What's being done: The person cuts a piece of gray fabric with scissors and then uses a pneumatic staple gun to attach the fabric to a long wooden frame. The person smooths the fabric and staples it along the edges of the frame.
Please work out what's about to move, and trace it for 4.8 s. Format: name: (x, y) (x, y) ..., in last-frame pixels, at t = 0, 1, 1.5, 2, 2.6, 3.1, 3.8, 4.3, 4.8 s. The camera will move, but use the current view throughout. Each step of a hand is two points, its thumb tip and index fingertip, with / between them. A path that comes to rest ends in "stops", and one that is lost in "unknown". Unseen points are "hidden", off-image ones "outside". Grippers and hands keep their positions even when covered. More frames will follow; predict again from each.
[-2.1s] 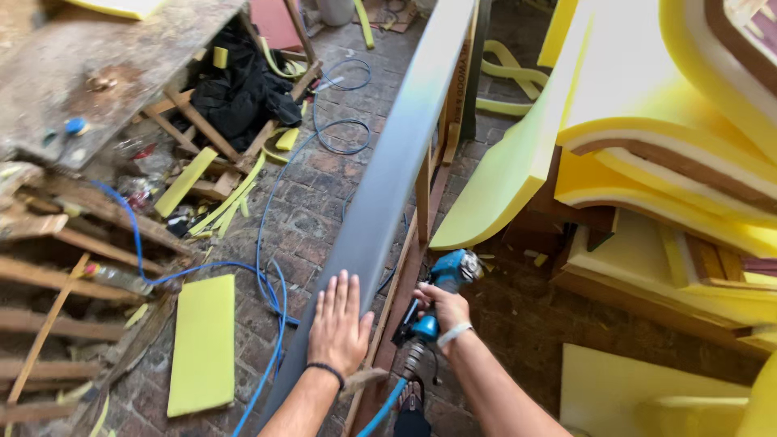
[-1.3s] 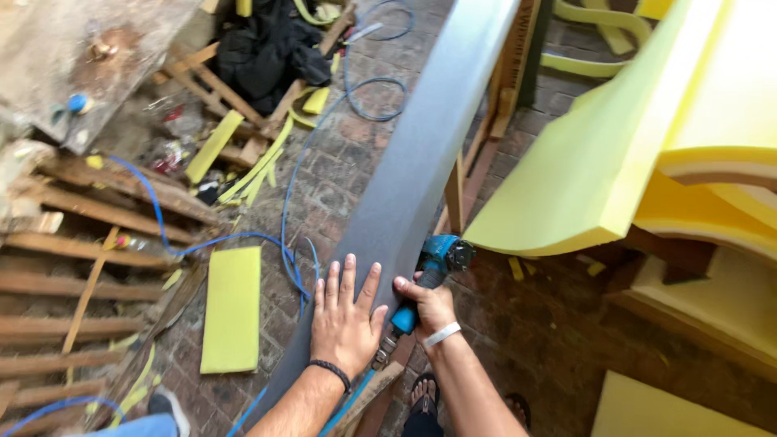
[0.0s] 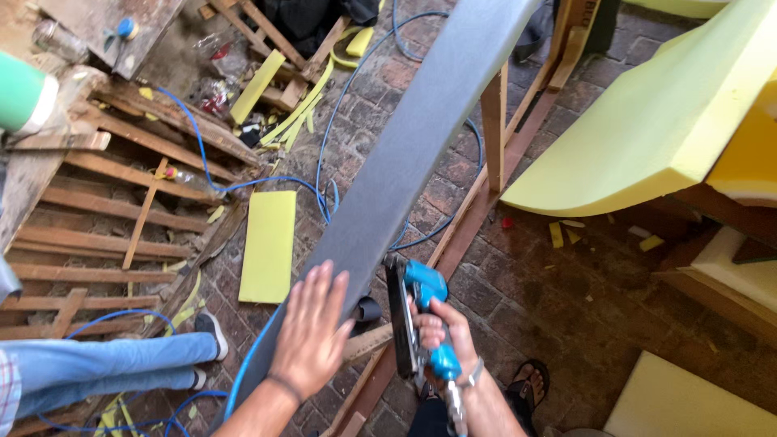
blue pneumatic staple gun: (421, 318) (374, 411) (363, 359) (363, 354) (379, 413) (373, 424) outside (487, 361) (539, 124)
light blue air hose: (253, 352) (228, 376) (220, 379) (218, 389) (223, 389) (227, 393) (228, 388) (286, 292) (361, 157)
left hand: (349, 320)/(340, 269) (313, 377)/(304, 326) (312, 370)/(307, 326) (318, 371)/(310, 325) (324, 377)/(314, 322) (324, 380)/(316, 323) (320, 390)/(316, 325) (394, 296)/(372, 242) (483, 98)/(462, 48)
right hand: (429, 290)/(408, 297) (369, 419)/(363, 416) (336, 368)/(359, 341) (329, 367)/(369, 335) (368, 410)/(378, 417) (367, 430)/(362, 424) outside/(357, 435) (471, 354)/(469, 357) (517, 117)/(522, 123)

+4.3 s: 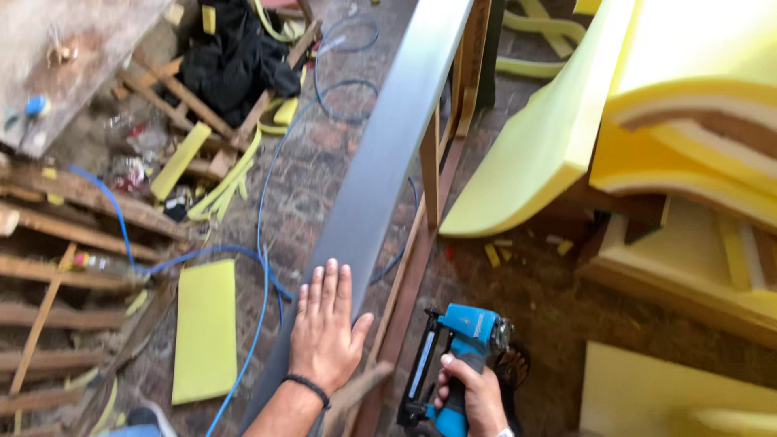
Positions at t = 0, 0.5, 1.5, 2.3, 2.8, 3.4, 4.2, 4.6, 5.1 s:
blue pneumatic staple gun: (461, 361) (457, 155) (459, 178) (449, 198) (430, 202) (411, 269) (481, 66) (484, 25) outside
light blue air hose: (255, 340) (315, 197) (320, 164) (330, 156) (326, 150) (321, 169) (326, 107) (446, 101) (448, 67)
left hand: (368, 315)/(340, 267) (411, 138)/(388, 102) (412, 130)/(423, 114) (398, 179)/(392, 127) (394, 182)/(388, 126) (387, 168)/(388, 135) (450, 58)/(433, 23) (468, 14)/outside outside
right hand: (447, 357)/(444, 363) (439, 151)/(444, 156) (450, 174)/(449, 178) (454, 188)/(431, 189) (439, 193)/(425, 190) (417, 259)/(397, 264) (468, 61)/(465, 70) (468, 24)/(471, 31) outside

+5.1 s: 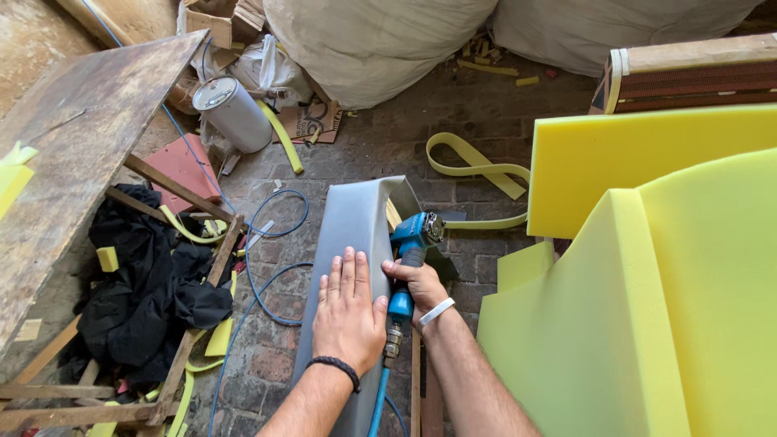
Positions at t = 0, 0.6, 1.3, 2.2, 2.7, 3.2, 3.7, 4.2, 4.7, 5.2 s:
blue pneumatic staple gun: (408, 261) (440, 293) (420, 273) (416, 345) (404, 354) (401, 411) outside outside outside outside
light blue air hose: (380, 401) (438, 416) (424, 398) outside outside outside outside outside outside outside
left hand: (382, 298)/(356, 253) (381, 271)/(364, 219) (377, 285)/(356, 224) (364, 342)/(341, 284) (359, 340)/(342, 284) (360, 422)/(331, 357) outside/(341, 397) outside outside outside
right hand: (387, 263)/(396, 262) (428, 290)/(448, 288) (416, 276)/(417, 284) (424, 325)/(397, 328) (416, 331)/(396, 340) (412, 381)/(389, 392) outside outside outside outside

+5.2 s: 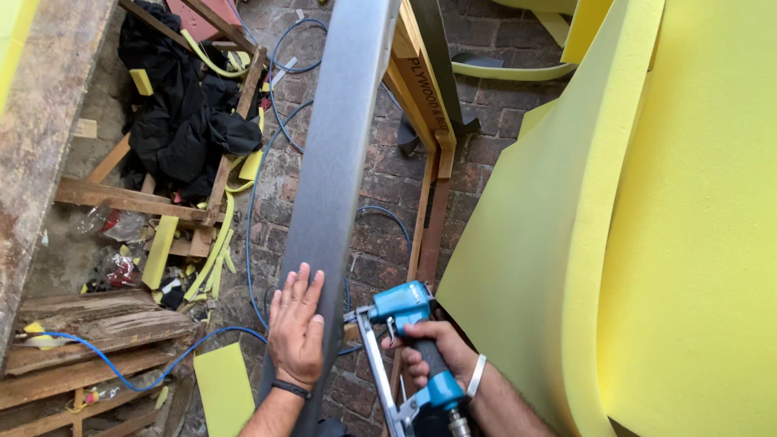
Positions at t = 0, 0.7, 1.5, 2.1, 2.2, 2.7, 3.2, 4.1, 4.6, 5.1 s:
blue pneumatic staple gun: (407, 346) (394, 331) (405, 328) (437, 318) (434, 319) (353, 323) (208, 392) outside outside outside
light blue air hose: (261, 310) (246, 369) (246, 381) (253, 385) (242, 386) outside outside outside outside outside
left hand: (321, 319)/(318, 271) (317, 313)/(321, 269) (326, 311)/(330, 266) (336, 305)/(340, 260) (343, 305)/(343, 256) (308, 370)/(338, 362) outside outside outside outside
right hand: (405, 328)/(386, 344) (391, 323)/(383, 337) (400, 320)/(389, 333) (430, 315)/(412, 304) (426, 314)/(412, 299) (336, 319)/(330, 301) (195, 379)/(191, 369) outside outside outside

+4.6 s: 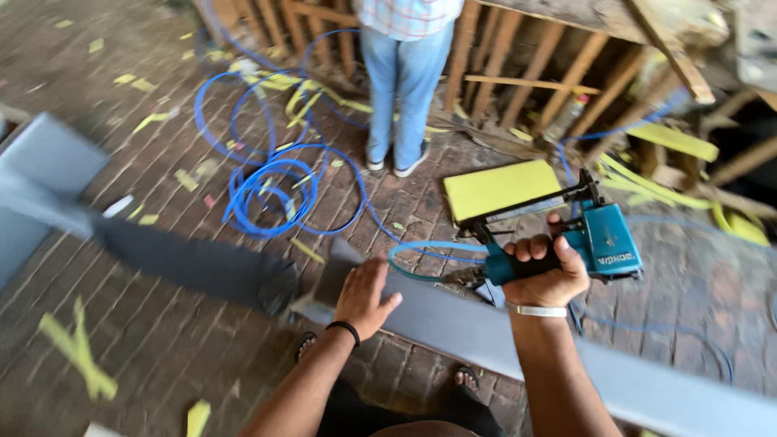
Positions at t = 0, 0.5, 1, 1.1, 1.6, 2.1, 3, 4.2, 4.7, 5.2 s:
blue pneumatic staple gun: (561, 245) (440, 358) outside outside (340, 420) (355, 408) (347, 412) (347, 412) (351, 402) (340, 366)
long gray fabric strip: (498, 336) (498, 336) (498, 336) (498, 336) (498, 336) (498, 336) (366, 279) stops
light blue air hose: (396, 257) (305, 248) (261, 278) (262, 288) (303, 322) (397, 345) (397, 345) (397, 345) (407, 345) (389, 327)
left hand: (403, 289)/(387, 246) (311, 276)/(302, 271) (250, 316)/(255, 311) (240, 328)/(249, 324) (288, 343)/(296, 344) (337, 329)/(341, 324) (362, 329)/(362, 317) (371, 356)/(367, 340) (372, 356)/(366, 341) (365, 353)/(366, 339)
right hand: (563, 242)/(554, 220) (451, 368)/(455, 340) outside outside (357, 418)/(352, 414) (366, 409)/(365, 418) (357, 349)/(360, 345) (360, 395)/(367, 410) (360, 395)/(364, 416) (346, 361)/(345, 359)

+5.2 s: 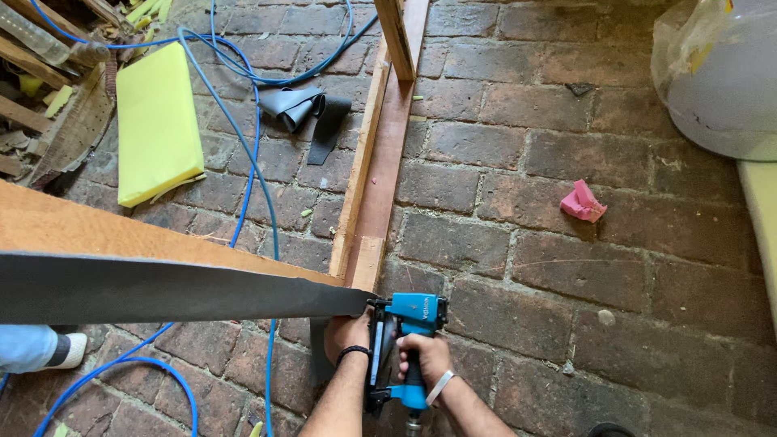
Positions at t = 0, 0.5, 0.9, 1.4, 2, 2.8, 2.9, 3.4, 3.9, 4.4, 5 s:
blue pneumatic staple gun: (407, 344) (406, 343) (407, 337) (347, 100) outside outside outside outside (207, 71) (225, 130) (316, 222)
long gray fabric strip: (182, 294) (170, 276) (135, 250) hidden hidden hidden hidden hidden hidden hidden hidden
light blue air hose: (272, 225) (272, 223) (248, 180) outside outside outside outside outside outside outside (136, 97)
left hand: (376, 296)/(355, 301) (377, 304)/(352, 299) (310, 296)/(310, 286) unknown
right hand: (392, 329)/(389, 334) (392, 325)/(385, 324) (391, 315)/(385, 318) (306, 118)/(313, 90) (205, 55)/(200, 2) outside outside (155, 30)/outside (221, 136)/(211, 92) (196, 83)/(184, 147) (291, 196)/(289, 230)

